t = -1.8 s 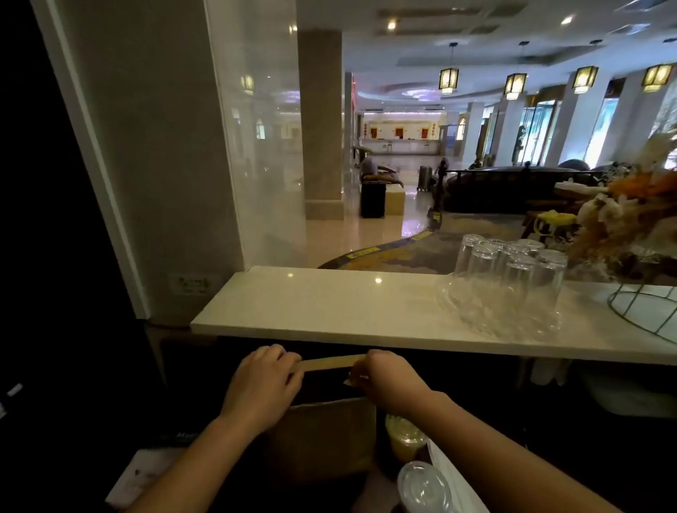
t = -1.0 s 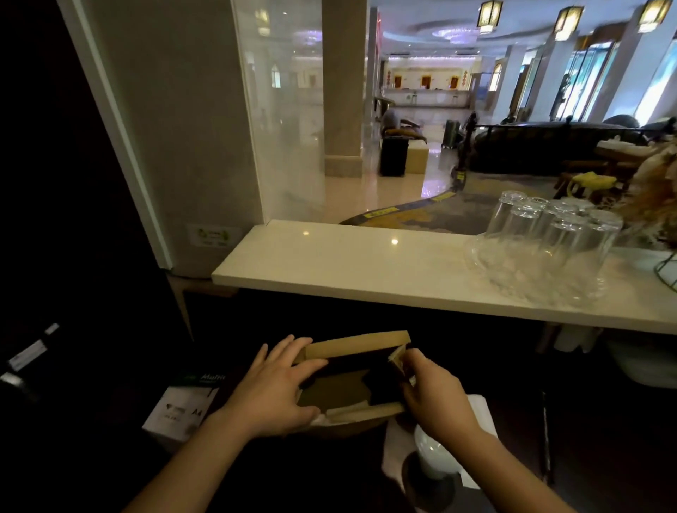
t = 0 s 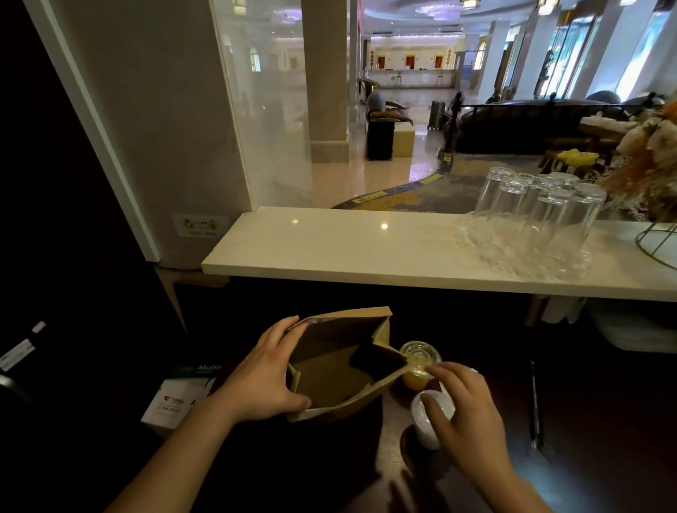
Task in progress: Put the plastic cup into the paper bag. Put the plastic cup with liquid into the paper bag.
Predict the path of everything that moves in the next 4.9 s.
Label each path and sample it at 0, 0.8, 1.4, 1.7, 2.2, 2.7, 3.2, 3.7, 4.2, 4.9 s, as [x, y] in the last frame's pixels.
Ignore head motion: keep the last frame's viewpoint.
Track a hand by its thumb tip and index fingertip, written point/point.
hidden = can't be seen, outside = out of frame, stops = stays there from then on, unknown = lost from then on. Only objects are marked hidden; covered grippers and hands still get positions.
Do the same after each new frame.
clear lidded plastic cup: [432, 420] [444, 380] [317, 370] [300, 380] hidden hidden hidden [315, 377] stops
lidded plastic cup of orange drink: [419, 364] [419, 364] [419, 364] [419, 364] [419, 364] [419, 364] [419, 364] [419, 364] [414, 361] [422, 326]
left hand: [316, 401]/[309, 317] [315, 401]/[306, 318] [314, 409]/[300, 313] [312, 410]/[298, 315] [314, 405]/[302, 313] [315, 404]/[300, 312] [312, 403]/[301, 315] [321, 398]/[294, 314] [332, 413]/[303, 315] [332, 408]/[304, 318]
right hand: [422, 396]/[426, 364] [434, 404]/[441, 342] [320, 397]/[308, 336] [315, 400]/[299, 349] [317, 396]/[307, 352] [315, 402]/[306, 357] [306, 375]/[304, 350] [405, 315]/[404, 306] [406, 381]/[419, 333] [411, 346]/[427, 293]

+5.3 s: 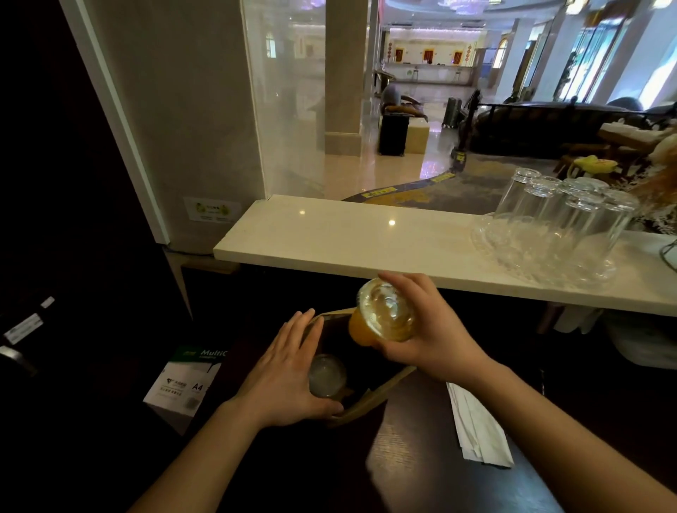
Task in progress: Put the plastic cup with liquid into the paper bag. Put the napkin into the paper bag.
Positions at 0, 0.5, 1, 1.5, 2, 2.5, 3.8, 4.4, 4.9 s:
brown paper bag: [358, 370] [361, 366] [371, 364] [378, 364] [379, 367] [374, 364] stops
lidded plastic cup of orange drink: [381, 314] [358, 352] [360, 361] [363, 367] stops
white folded napkin: [478, 424] [478, 424] [478, 424] [478, 424] [478, 424] [478, 424] [485, 415] [484, 415] [486, 401]
left hand: [345, 408]/[321, 311] [346, 410]/[324, 312] [355, 407]/[333, 309] [359, 405]/[337, 307] [357, 407]/[340, 308] [359, 404]/[342, 306] [369, 400]/[333, 306] stops
right hand: [377, 346]/[382, 273] [355, 380]/[355, 318] [360, 381]/[362, 327] [364, 386]/[370, 338] [363, 393]/[366, 343] [366, 365]/[362, 350] [494, 415]/[503, 412] [497, 424]/[500, 422] [498, 409]/[500, 406]

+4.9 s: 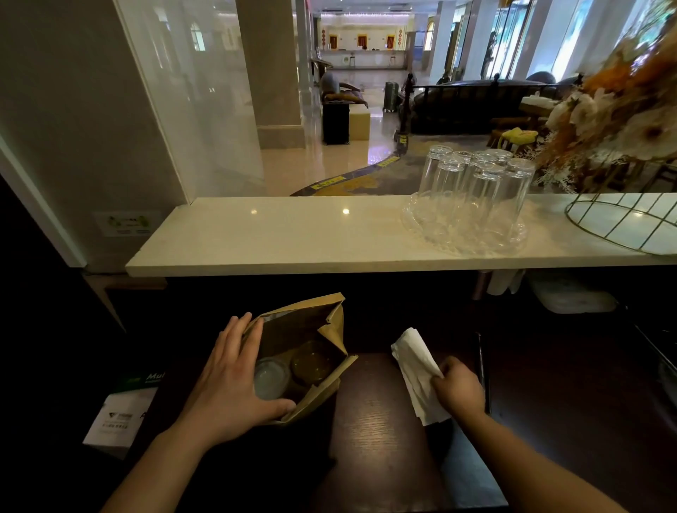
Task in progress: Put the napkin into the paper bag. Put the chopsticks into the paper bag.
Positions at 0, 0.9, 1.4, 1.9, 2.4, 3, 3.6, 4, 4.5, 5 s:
brown paper bag: [301, 360] [278, 368] [281, 364] [285, 360] [290, 357] [288, 357] [288, 360] stops
white folded napkin: [420, 376] [325, 346] [282, 377] [291, 373] stops
black chopsticks: [483, 373] [483, 373] [483, 373] [483, 373] [483, 373] [483, 373] [482, 370] [482, 368] [472, 365] [451, 357]
left hand: [296, 399]/[257, 310] [272, 403]/[247, 322] [270, 395]/[241, 322] [275, 389]/[244, 317] [282, 396]/[247, 315] [283, 401]/[245, 315] [274, 409]/[241, 318] [270, 414]/[242, 323] stops
right hand: [438, 379]/[439, 376] [337, 312]/[320, 305] [278, 349]/[268, 348] [301, 344]/[294, 339] [301, 347]/[301, 340] [286, 356]/[284, 339] [411, 337]/[411, 329] [470, 378]/[484, 373] [476, 381]/[476, 385] [457, 376]/[462, 375]

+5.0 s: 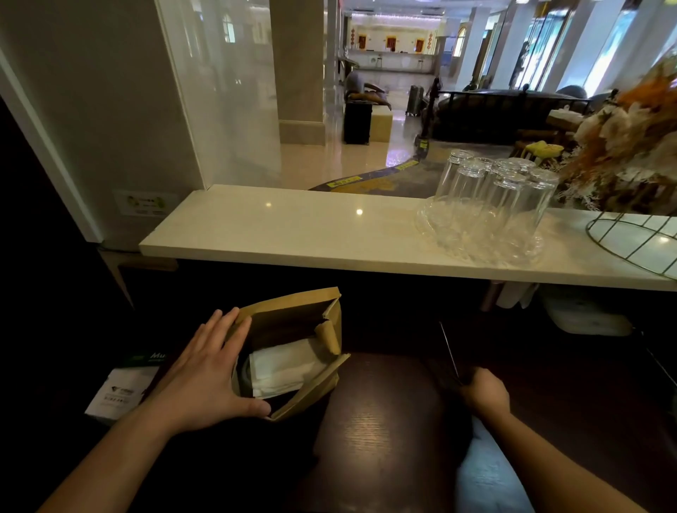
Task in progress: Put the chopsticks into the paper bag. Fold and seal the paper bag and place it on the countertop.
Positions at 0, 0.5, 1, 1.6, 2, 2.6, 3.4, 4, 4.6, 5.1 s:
black chopsticks: [454, 365] [416, 334] [341, 253] [264, 324] [285, 346] [282, 357] stops
left hand: [269, 407]/[245, 309] [268, 408]/[243, 309] [270, 406]/[245, 307] [267, 404]/[240, 307] [269, 397]/[237, 302] [273, 399]/[243, 304] [272, 399]/[243, 305] [272, 400]/[242, 306] [261, 387]/[222, 307] [249, 395]/[221, 352]
right hand: [457, 386]/[463, 386] [423, 367]/[417, 367] [335, 291]/[326, 281] [292, 346]/[290, 347] [326, 348]/[320, 346] [314, 353]/[309, 345] [305, 348]/[303, 345] [302, 353]/[293, 345] [332, 339]/[313, 328] [334, 384]/[348, 338]

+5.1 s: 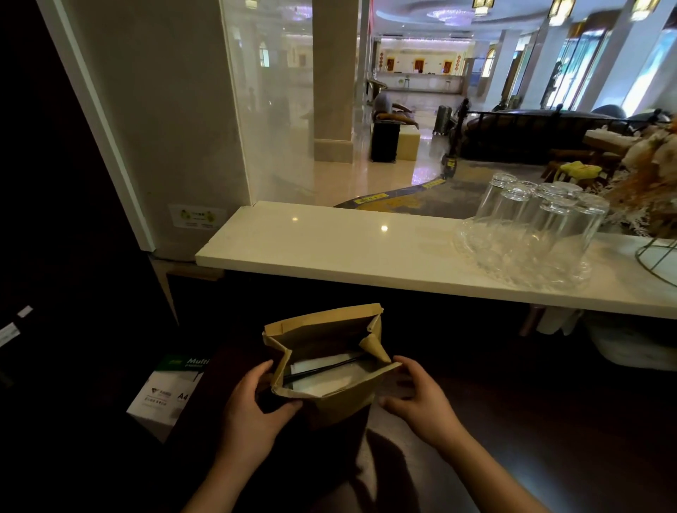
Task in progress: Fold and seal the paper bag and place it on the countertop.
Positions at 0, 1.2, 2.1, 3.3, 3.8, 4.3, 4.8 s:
left hand: [296, 404]/[270, 360] [281, 357]/[264, 334] [279, 338]/[281, 330] [287, 333]/[293, 320] [283, 336]/[286, 330] [320, 318]/[323, 317] [325, 314]/[324, 318]
right hand: [378, 400]/[391, 355] [384, 363]/[384, 353] [375, 336]/[375, 318] [377, 326]/[377, 329] [375, 323]/[372, 313] [359, 325]/[360, 303] [326, 318]/[328, 320]

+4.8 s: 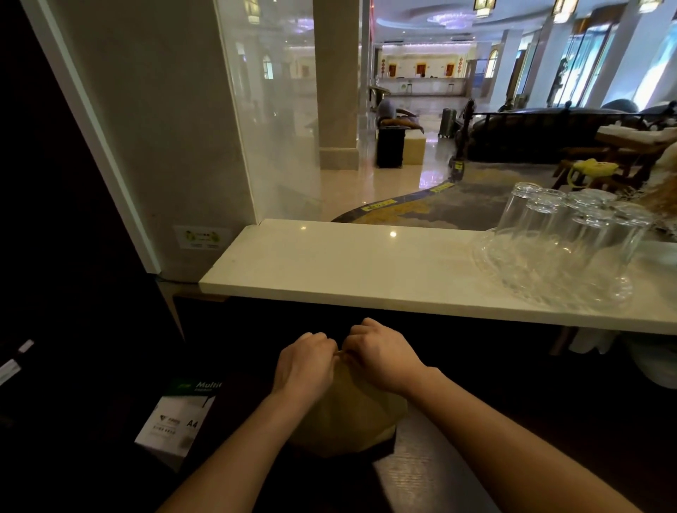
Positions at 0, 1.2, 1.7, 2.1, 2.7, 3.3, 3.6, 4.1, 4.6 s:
left hand: [338, 346]/[338, 349] [368, 343]/[358, 337] [353, 342]/[351, 338] [297, 356]/[298, 355] [298, 359]/[301, 356] [299, 354]/[302, 351] [316, 349]/[317, 350] [292, 359]/[311, 343] [292, 322]/[293, 308]
right hand: [340, 352]/[342, 352] [397, 343]/[383, 338] [391, 344]/[382, 342] [388, 343]/[380, 343] [304, 350]/[301, 349] [396, 345]/[392, 344] [390, 350]/[388, 348] [350, 356]/[346, 340] [351, 348]/[344, 347]

